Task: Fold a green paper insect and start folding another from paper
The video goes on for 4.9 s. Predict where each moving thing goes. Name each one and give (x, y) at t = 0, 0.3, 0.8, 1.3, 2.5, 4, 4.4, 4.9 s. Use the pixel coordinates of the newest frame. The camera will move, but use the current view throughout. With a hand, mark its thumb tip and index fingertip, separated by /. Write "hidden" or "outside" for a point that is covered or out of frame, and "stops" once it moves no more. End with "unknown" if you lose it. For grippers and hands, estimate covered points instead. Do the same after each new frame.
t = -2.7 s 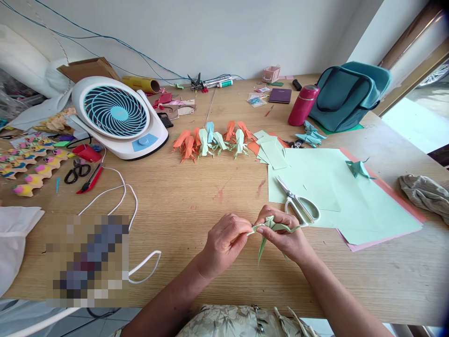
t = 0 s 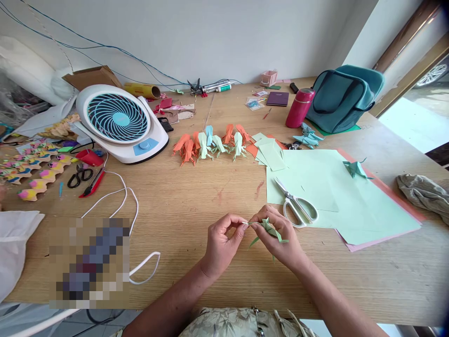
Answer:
light green origami insect: (268, 227) (268, 227) (270, 228) (269, 229) (269, 229) (259, 223) stops

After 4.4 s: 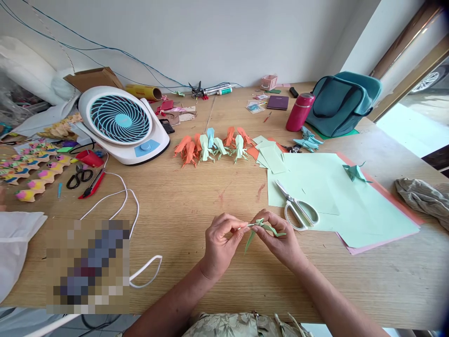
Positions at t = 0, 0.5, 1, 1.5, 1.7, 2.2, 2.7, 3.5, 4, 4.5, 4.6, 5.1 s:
light green origami insect: (262, 226) (263, 223) (262, 222) (257, 222) (252, 218) (243, 219) (238, 216) (238, 220) (236, 221) (237, 219) (236, 218) (239, 225)
left hand: (247, 227)/(248, 229) (246, 225)/(248, 228) (244, 224)/(248, 222) (257, 229)/(253, 231) (253, 225)/(247, 230) (254, 227)/(247, 229) (245, 219)/(241, 224) (248, 223)/(243, 229) (248, 224)/(242, 230) (250, 228)/(240, 229) (248, 224)/(241, 227) (246, 225)/(246, 218)
right hand: (252, 226)/(255, 230) (254, 224)/(256, 229) (253, 223)/(256, 227) (250, 226)/(257, 229) (252, 224)/(251, 222) (251, 225)/(255, 224) (249, 225)/(250, 227) (249, 224)/(250, 226) (243, 229)/(246, 226) (245, 230)/(247, 226) (244, 230)/(248, 225) (248, 227)/(249, 229)

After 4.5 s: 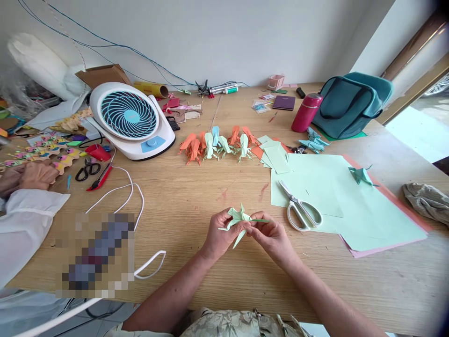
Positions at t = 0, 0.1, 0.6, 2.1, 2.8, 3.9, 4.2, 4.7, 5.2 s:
light green origami insect: (240, 216) (239, 215) (242, 222) (253, 224) (245, 225) (243, 229) stops
left hand: (252, 225)/(242, 227) (251, 221)/(244, 224) (248, 222)/(249, 216) (239, 213)/(243, 213) (252, 221)/(249, 219) (246, 217)/(244, 222) (250, 220)/(249, 222) (255, 222)/(251, 224) (254, 222)/(252, 226)
right hand: (247, 227)/(250, 224) (247, 227)/(250, 223) (251, 225)/(252, 227) (261, 215)/(262, 223) (253, 223)/(251, 220) (255, 220)/(251, 219) (256, 220)/(254, 221) (257, 221)/(255, 224) (257, 222)/(255, 226)

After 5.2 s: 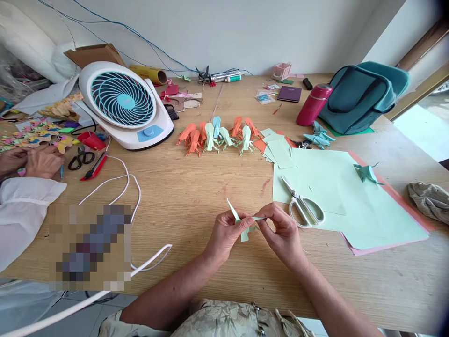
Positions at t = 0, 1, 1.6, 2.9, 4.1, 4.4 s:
left hand: (256, 218)/(254, 222) (250, 217)/(256, 211) (255, 218)/(251, 222) stops

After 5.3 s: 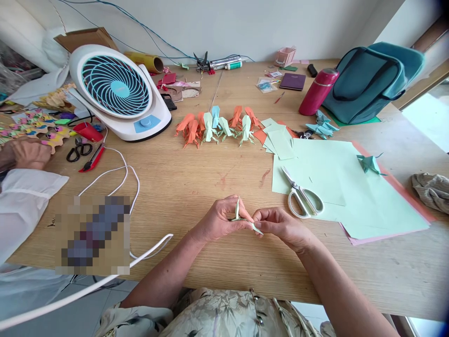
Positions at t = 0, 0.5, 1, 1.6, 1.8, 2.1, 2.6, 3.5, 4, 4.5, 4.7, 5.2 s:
left hand: (256, 228)/(253, 224) (256, 225)/(253, 223) (255, 219)/(252, 219) (255, 219)/(251, 218) (255, 219)/(249, 218) (253, 214)/(248, 216) (254, 214)/(249, 214) (257, 220)/(253, 217) (257, 218)/(254, 217) (256, 216)/(251, 218) stops
right hand: (254, 225)/(255, 232) (251, 222)/(255, 229) (251, 219)/(255, 226) (254, 218)/(255, 225) (252, 219)/(254, 225) (251, 217)/(252, 221) (249, 217)/(252, 220) (255, 214)/(257, 222) (253, 213)/(255, 221) stops

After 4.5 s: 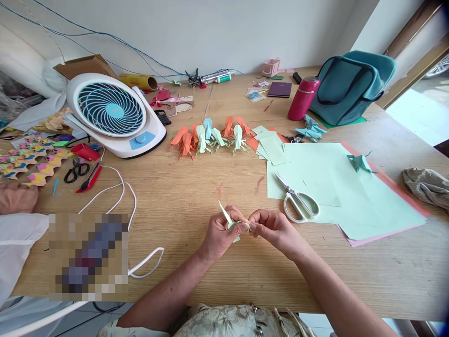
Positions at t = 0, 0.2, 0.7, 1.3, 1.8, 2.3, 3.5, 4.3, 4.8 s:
right hand: (248, 224)/(250, 231) (246, 228)/(248, 230) (247, 226)/(249, 229) (250, 225)/(253, 230) (250, 224)/(251, 230) (250, 221)/(253, 229) (251, 222)/(252, 230) (253, 221)/(251, 216) (254, 220)/(252, 215)

